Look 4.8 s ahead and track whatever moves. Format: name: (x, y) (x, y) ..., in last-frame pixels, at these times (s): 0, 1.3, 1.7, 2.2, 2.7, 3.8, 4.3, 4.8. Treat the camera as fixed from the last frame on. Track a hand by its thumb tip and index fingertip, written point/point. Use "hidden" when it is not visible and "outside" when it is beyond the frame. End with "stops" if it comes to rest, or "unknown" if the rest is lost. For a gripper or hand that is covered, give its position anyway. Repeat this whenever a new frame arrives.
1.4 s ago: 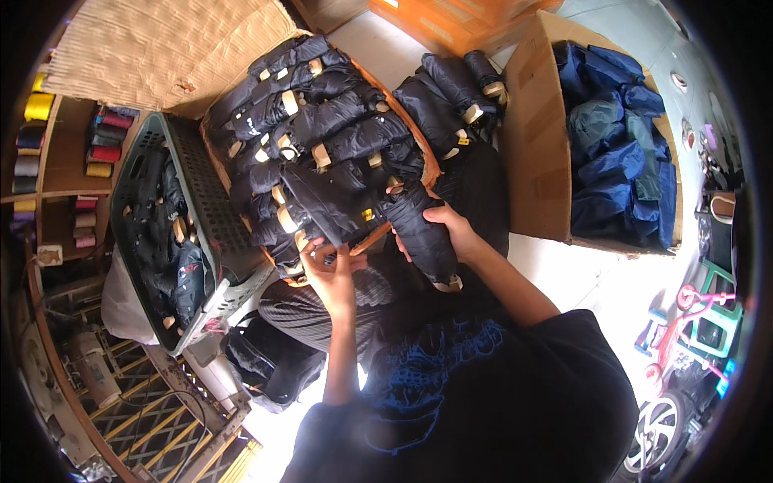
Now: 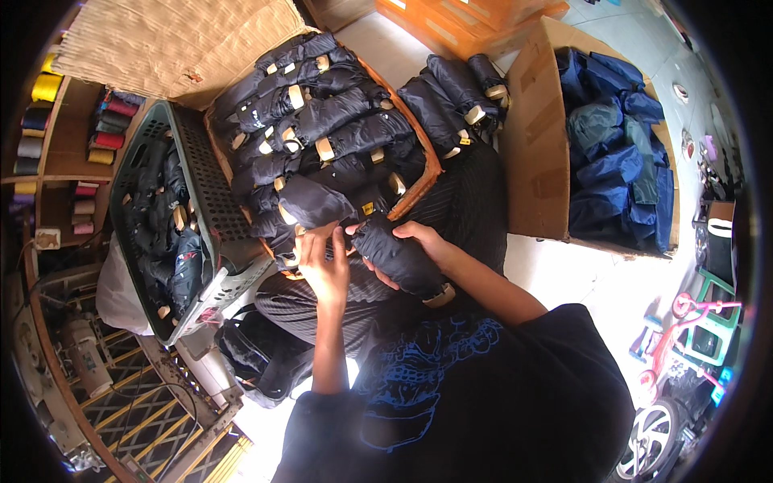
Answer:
folded black umbrella: (400, 257) (408, 269) (414, 266) (445, 243) (411, 272) (427, 257) (421, 262) (419, 262)
black umbrella sleeve: (316, 203) (334, 211) (333, 210) (325, 201) (324, 202) (339, 205) (344, 208) (346, 207)
left hand: (335, 229)/(334, 226) (354, 242)/(347, 234) (353, 251)/(345, 227) (351, 240)/(336, 222) (345, 237)/(342, 228) (362, 235)/(359, 228) (364, 244)/(359, 237) (377, 252)/(360, 243)
right hand: (395, 229)/(353, 231) (393, 251)/(377, 248) (403, 247)/(381, 243) (443, 202)/(403, 215) (398, 244)/(380, 250) (416, 248)/(391, 213) (407, 254)/(382, 230) (410, 243)/(382, 234)

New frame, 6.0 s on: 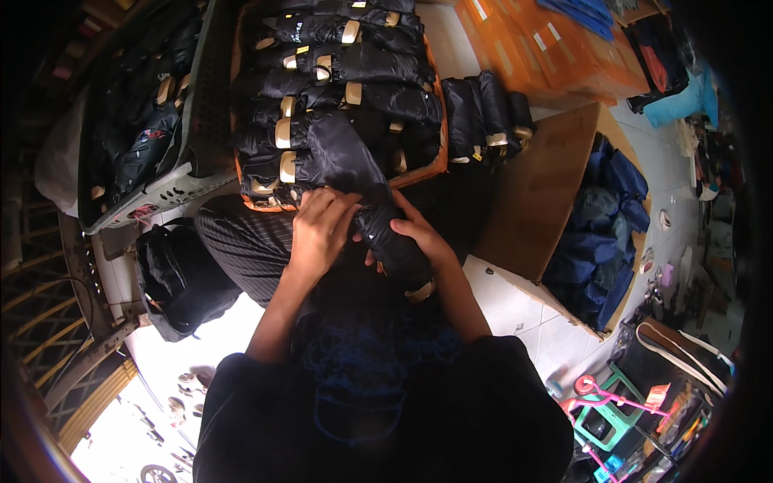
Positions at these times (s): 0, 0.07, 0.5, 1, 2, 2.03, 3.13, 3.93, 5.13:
folded black umbrella: (395, 246) (394, 246) (376, 256) (361, 274) (358, 279) (358, 280) (372, 279) (382, 284) (384, 285)
black umbrella sleeve: (347, 157) (347, 157) (341, 167) (333, 177) (329, 197) (329, 197) (363, 199) (381, 204) (390, 216)
left hand: (352, 206)/(354, 197) (351, 207)/(355, 197) (335, 215)/(345, 203) (333, 236)/(343, 224) (338, 226)/(345, 225) (335, 226)/(345, 226) (360, 231)/(360, 219) (363, 255)/(366, 252) (389, 277)/(386, 264)
right hand: (392, 221)/(377, 189) (391, 219)/(377, 189) (375, 224)/(368, 209) (362, 241)/(364, 226) (374, 247)/(365, 237) (376, 246)/(365, 237) (387, 249)/(376, 235) (376, 263)/(382, 247) (400, 247)/(391, 239)

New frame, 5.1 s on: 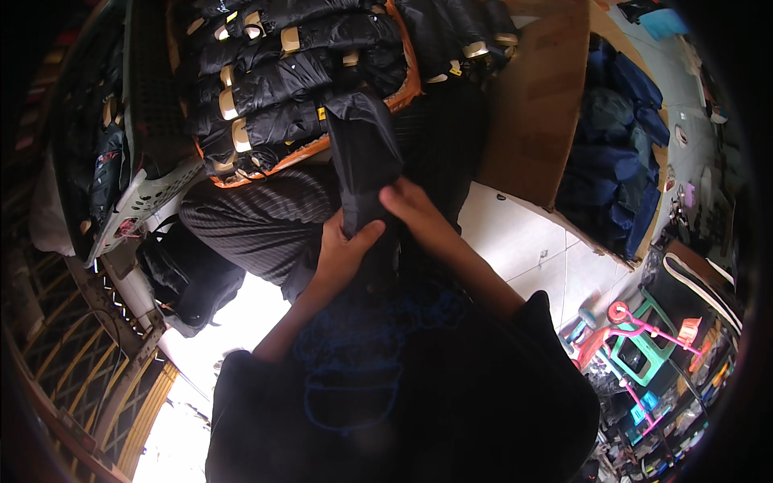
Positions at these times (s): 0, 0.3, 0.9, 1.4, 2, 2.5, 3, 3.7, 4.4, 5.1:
folded black umbrella: (372, 235) (367, 229) (372, 224) (369, 220) (350, 204) (352, 166) (350, 147) (340, 105) (491, 17) (491, 14)
black umbrella sleeve: (364, 157) (358, 175) (364, 173) (365, 195) (330, 173) (335, 141) (336, 127) (335, 95) (491, 12) (488, 10)
left hand: (377, 225)/(374, 210) (372, 241)/(368, 226) (372, 190)/(386, 184) (382, 230)/(383, 219) (328, 156)/(351, 149) (360, 151)/(356, 129) (382, 156)/(372, 132) (363, 123)/(350, 105) (362, 120)/(366, 108) (313, 138)/(303, 98)
right hand: (377, 190)/(370, 182) (358, 227)/(357, 215) (362, 226)/(362, 208) (367, 253)/(366, 232) (381, 249)/(353, 226) (416, 154)/(364, 150) (409, 145)/(364, 140) (367, 136)/(360, 112) (481, 21)/(504, 22) (369, 94)/(368, 78)

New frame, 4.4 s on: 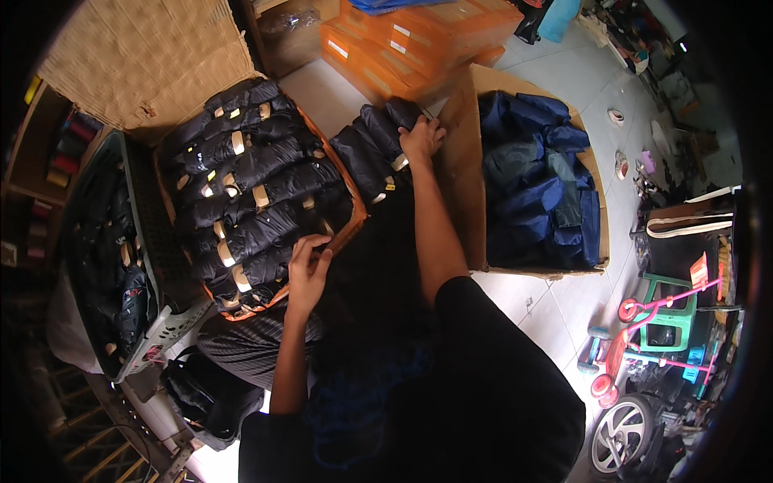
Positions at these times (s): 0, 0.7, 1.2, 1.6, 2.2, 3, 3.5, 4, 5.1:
folded black umbrella: (296, 242) (294, 254) (290, 256) (280, 249) (324, 252) (331, 263) (318, 268) (305, 286) (310, 284)
black umbrella sleeve: hidden hidden hidden hidden hidden (523, 245) (551, 204) (360, 218) (342, 230)
left hand: (328, 250)/(329, 240) (296, 272)/(280, 243) (286, 281)/(270, 250) (284, 268)/(264, 242) (327, 272)/(314, 241) (332, 283)/(317, 255) (323, 284)/(304, 260) (316, 306)/(321, 272) (315, 301)/(311, 271)
right hand: (400, 128)/(419, 120) (328, 228)/(324, 216) (350, 253)/(342, 236) (528, 244)/(517, 218) (537, 247)/(538, 232) (549, 240)/(543, 234) (578, 186)/(576, 187) (384, 192)/(388, 184) (352, 248)/(350, 244)

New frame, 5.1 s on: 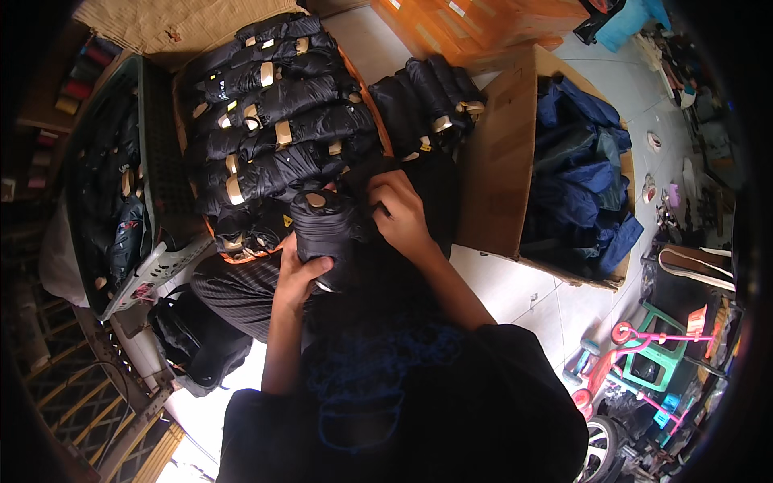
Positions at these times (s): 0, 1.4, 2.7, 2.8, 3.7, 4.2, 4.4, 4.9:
folded black umbrella: (324, 235) (342, 277) (355, 269) (356, 265) (348, 280) (327, 290) stops
black umbrella sleeve: (368, 184) (332, 188) (298, 201) (282, 219) (280, 250) (262, 272) stops
left hand: (326, 256)/(327, 222) (340, 302)/(329, 258) (322, 247)/(312, 241) (318, 261)/(307, 255) (157, 393)/(151, 389) (194, 320)/(172, 315) (193, 333)/(165, 328) (175, 345)/(165, 345)
right hand: (376, 204)/(375, 199) (338, 210)/(343, 204) (354, 248)/(340, 229) (359, 248)/(341, 233) (344, 264)/(330, 252) (320, 277)/(308, 265) stops

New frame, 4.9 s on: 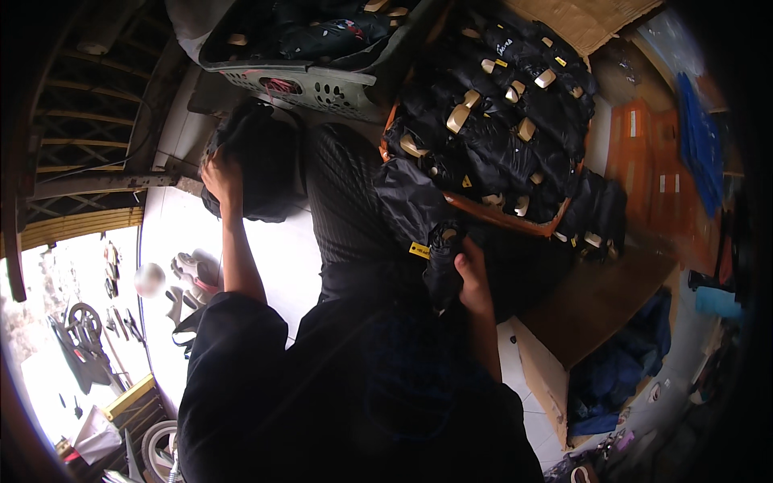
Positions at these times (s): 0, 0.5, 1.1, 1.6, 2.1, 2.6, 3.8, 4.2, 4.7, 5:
folded black umbrella: (443, 264) (443, 262) (454, 266) (462, 269) (459, 273) (447, 278) (451, 284) (450, 282) stops
black umbrella sleeve: (412, 199) (420, 188) (457, 181) (460, 186) (447, 176) (430, 198) (461, 212) (472, 205) (466, 219) (461, 226)
left hand: (230, 156)/(221, 146) (411, 218)/(414, 199) (432, 218)/(435, 210) (438, 227)/(445, 224) (443, 244)/(447, 235) (428, 245)/(422, 248) (446, 255)/(450, 242) (450, 251)/(456, 248) (440, 229)/(440, 219) (449, 245)/(447, 242)
right hand: (460, 255)/(439, 231) (453, 254)/(441, 224) (451, 266)/(459, 229) (454, 256)/(467, 231) (457, 250)/(478, 229) (479, 248)/(473, 253) (452, 273)/(480, 251) (451, 273)/(479, 252) (471, 272)/(475, 256) (472, 275)/(474, 262)

